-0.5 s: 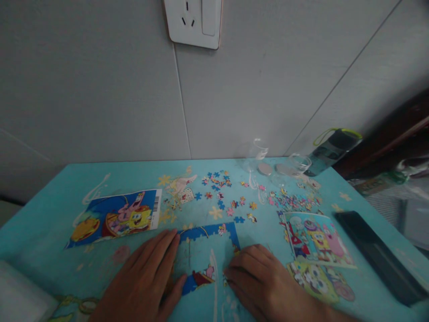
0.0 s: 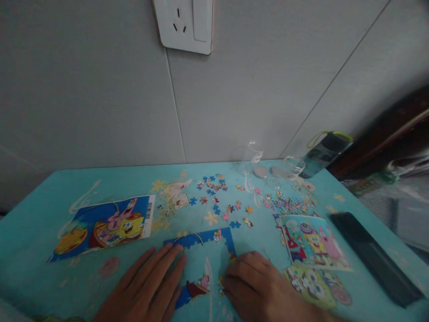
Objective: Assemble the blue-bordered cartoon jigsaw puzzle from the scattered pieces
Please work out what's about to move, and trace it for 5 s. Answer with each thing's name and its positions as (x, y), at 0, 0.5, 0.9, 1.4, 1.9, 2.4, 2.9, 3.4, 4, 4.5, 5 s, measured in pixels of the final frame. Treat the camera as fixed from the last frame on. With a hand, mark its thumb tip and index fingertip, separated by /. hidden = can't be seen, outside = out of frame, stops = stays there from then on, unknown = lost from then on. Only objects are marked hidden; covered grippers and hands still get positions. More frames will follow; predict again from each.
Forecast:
right hand: (228, 290)/(223, 287) (231, 293)/(224, 288) (232, 302)/(219, 293) outside/(200, 314) (221, 321)/(202, 309) (230, 309)/(209, 295) (238, 292)/(226, 278) (233, 295)/(224, 291) (233, 297)/(224, 295) (237, 294)/(227, 287) (238, 292)/(229, 288)

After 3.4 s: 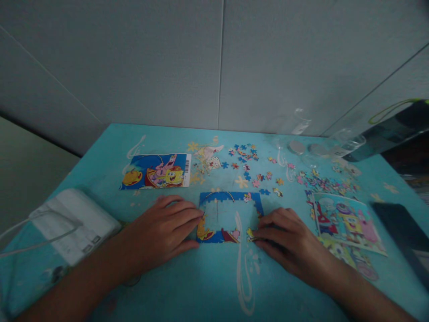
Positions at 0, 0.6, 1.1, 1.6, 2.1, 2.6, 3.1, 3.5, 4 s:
left hand: (199, 240)/(205, 222) (199, 241)/(205, 222) (199, 240)/(205, 223) (197, 237)/(207, 222) (191, 224)/(204, 213) (182, 222)/(184, 228) (188, 229)/(172, 243) (185, 221)/(181, 230) (182, 231)/(174, 248)
right hand: (261, 243)/(253, 239) (261, 244)/(252, 241) (265, 243)/(257, 236) (266, 242)/(258, 237) (267, 242)/(258, 238) (268, 247)/(261, 243) (292, 232)/(281, 232) (308, 231)/(289, 230) (304, 238)/(310, 259)

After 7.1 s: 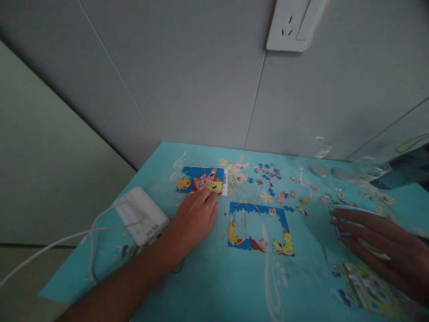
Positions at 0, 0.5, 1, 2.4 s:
light-blue cartoon group reference card: (367, 233) (329, 208) stops
left hand: (215, 204)/(217, 196) (220, 212)/(222, 198) (230, 232)/(233, 228) (233, 238)/(233, 236)

